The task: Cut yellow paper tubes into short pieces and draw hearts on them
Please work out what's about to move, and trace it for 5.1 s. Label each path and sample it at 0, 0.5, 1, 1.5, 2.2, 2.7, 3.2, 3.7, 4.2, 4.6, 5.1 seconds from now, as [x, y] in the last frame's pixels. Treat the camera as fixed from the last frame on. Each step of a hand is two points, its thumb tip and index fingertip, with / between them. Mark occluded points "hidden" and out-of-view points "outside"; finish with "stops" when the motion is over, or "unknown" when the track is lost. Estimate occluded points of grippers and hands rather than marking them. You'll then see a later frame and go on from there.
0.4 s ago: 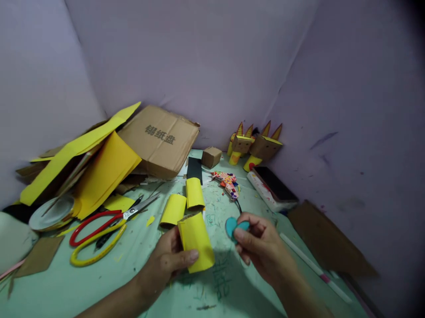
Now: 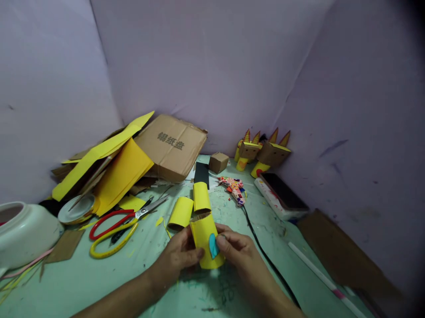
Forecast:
yellow paper-covered tube: [207, 240] [206, 233] [202, 238] [210, 242] [207, 246] [211, 245] [209, 249] [209, 245] stops
blue paper heart: [214, 246] [205, 249] [210, 243] [218, 239] [211, 241] [211, 240] [210, 244] [213, 239] [211, 237] stops
left hand: [208, 252]/[214, 228] [208, 251]/[207, 226] [211, 251]/[208, 228] [213, 252]/[218, 226] [219, 247]/[213, 229] [220, 249]/[217, 233] [219, 245]/[214, 231] [219, 244]/[215, 235] [218, 241]/[212, 235] [219, 244]/[213, 235] [217, 240]/[213, 232]
right hand: [216, 238]/[209, 247] [210, 245]/[203, 257] [214, 240]/[213, 255] [215, 242]/[219, 243] [212, 244]/[219, 230] [213, 241]/[218, 227] [213, 240]/[215, 226] [214, 236]/[218, 226] [217, 233]/[220, 238] [218, 233]/[222, 243] [221, 232]/[228, 239]

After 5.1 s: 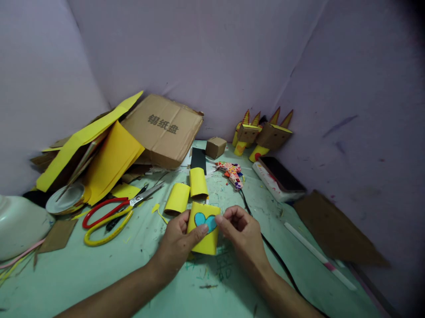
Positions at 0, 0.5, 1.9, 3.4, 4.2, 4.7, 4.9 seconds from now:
yellow paper-covered tube: [203, 229] [206, 233] [169, 209] [198, 238] stops
blue paper heart: [205, 222] [206, 227] [171, 204] [200, 232] [202, 231] stops
white marker with orange tip and red band: [207, 202] [207, 202] [205, 223] [232, 227] [250, 224] [245, 230] [244, 230]
left hand: [213, 225]/[209, 217] [215, 232]/[212, 217] [178, 201]/[176, 199] [210, 230]/[208, 230] [211, 229]/[209, 230] [213, 230]/[209, 234] [211, 231]/[208, 234]
right hand: [217, 216]/[224, 223] [209, 221]/[216, 228] [211, 217]/[203, 220] [203, 229]/[223, 225] [221, 216]/[224, 220] [210, 220]/[209, 226] [209, 220]/[209, 227]

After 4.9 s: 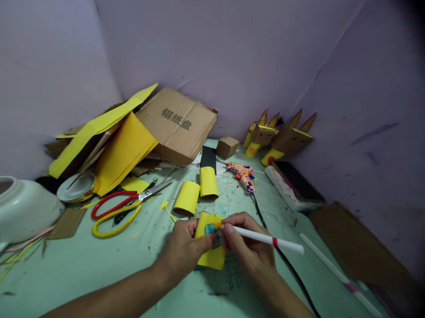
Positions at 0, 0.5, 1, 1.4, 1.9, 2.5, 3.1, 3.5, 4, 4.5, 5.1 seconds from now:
white marker with orange tip and red band: [260, 238] [261, 239] [259, 239] [257, 238] [257, 236] [259, 236] [257, 230] [316, 250] [289, 254] stops
brown cardboard sheet: [357, 247] [357, 247] [357, 247] [357, 247] [357, 247] [357, 247] [357, 247] [357, 247] [353, 242] [419, 261] [282, 204]
right hand: [225, 224]/[222, 230] [224, 227]/[222, 234] [221, 227]/[221, 237] [221, 228]/[221, 236] [222, 224]/[222, 234] [224, 225]/[225, 234] [239, 214]/[232, 202] [315, 249]/[287, 227] [397, 287]/[395, 294] outside [327, 238]/[318, 225]

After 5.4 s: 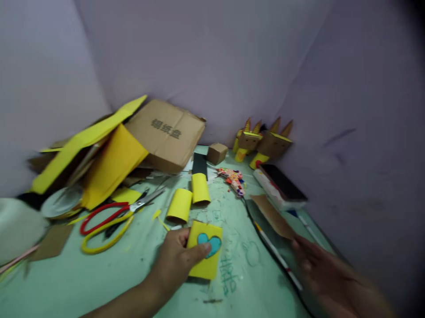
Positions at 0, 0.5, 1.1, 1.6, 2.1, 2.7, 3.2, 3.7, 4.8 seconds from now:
white marker with orange tip and red band: [277, 254] [277, 254] [277, 254] [272, 245] [294, 241] [382, 271] [394, 280] [241, 220] [256, 234]
brown cardboard sheet: [272, 216] [267, 212] stops
right hand: [308, 251]/[301, 237] [309, 246]/[301, 235] [367, 285]/[355, 279] [291, 267]/[281, 265] [314, 261]/[305, 253] outside/[410, 281] [392, 272]/[408, 290] [220, 222]/[229, 212] [248, 230]/[240, 221]

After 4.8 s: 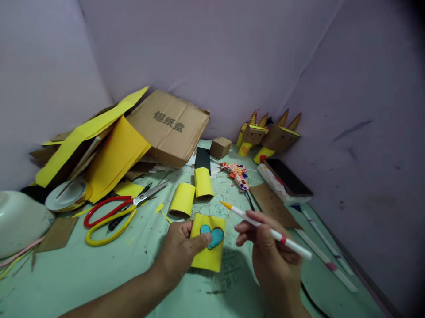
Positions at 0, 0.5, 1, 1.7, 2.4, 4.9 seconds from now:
white marker with orange tip and red band: [266, 230] [253, 258] [256, 254] [248, 261] [256, 259] [305, 271]
white marker with purple tip: [327, 241] [327, 241] [327, 241] [327, 241] [327, 241] [367, 250]
left hand: [219, 233]/[214, 237] [219, 236]/[216, 237] [220, 237]/[214, 242] [219, 237]/[209, 247] [214, 239]/[210, 247] [221, 241]/[210, 237]
right hand: [257, 226]/[248, 216] [226, 236]/[221, 230] [219, 235]/[217, 243] [215, 239]/[213, 244] [218, 233]/[220, 243] [358, 248]/[349, 259]

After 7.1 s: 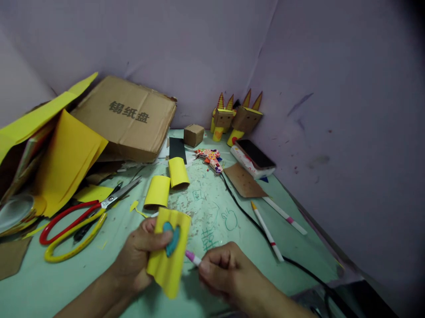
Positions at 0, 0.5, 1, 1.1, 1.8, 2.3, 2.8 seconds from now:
yellow paper-covered tube: hidden hidden [182, 245] [184, 242] [181, 231] [186, 227] [180, 225]
blue paper heart: hidden hidden [181, 238] [184, 234] [183, 226] [187, 220] [183, 218]
white marker with purple tip: [197, 261] [225, 260] [272, 218] [300, 200] [208, 202] [210, 201] [220, 187]
small translucent marker cap: hidden hidden [242, 221] [275, 202] [281, 205] stops
right hand: [196, 275]/[207, 298] [213, 241]/[206, 247] [243, 224]/[241, 224] [276, 204]/[273, 207] [187, 216]/[191, 205] [185, 212]/[197, 218] [216, 184]/[215, 170]

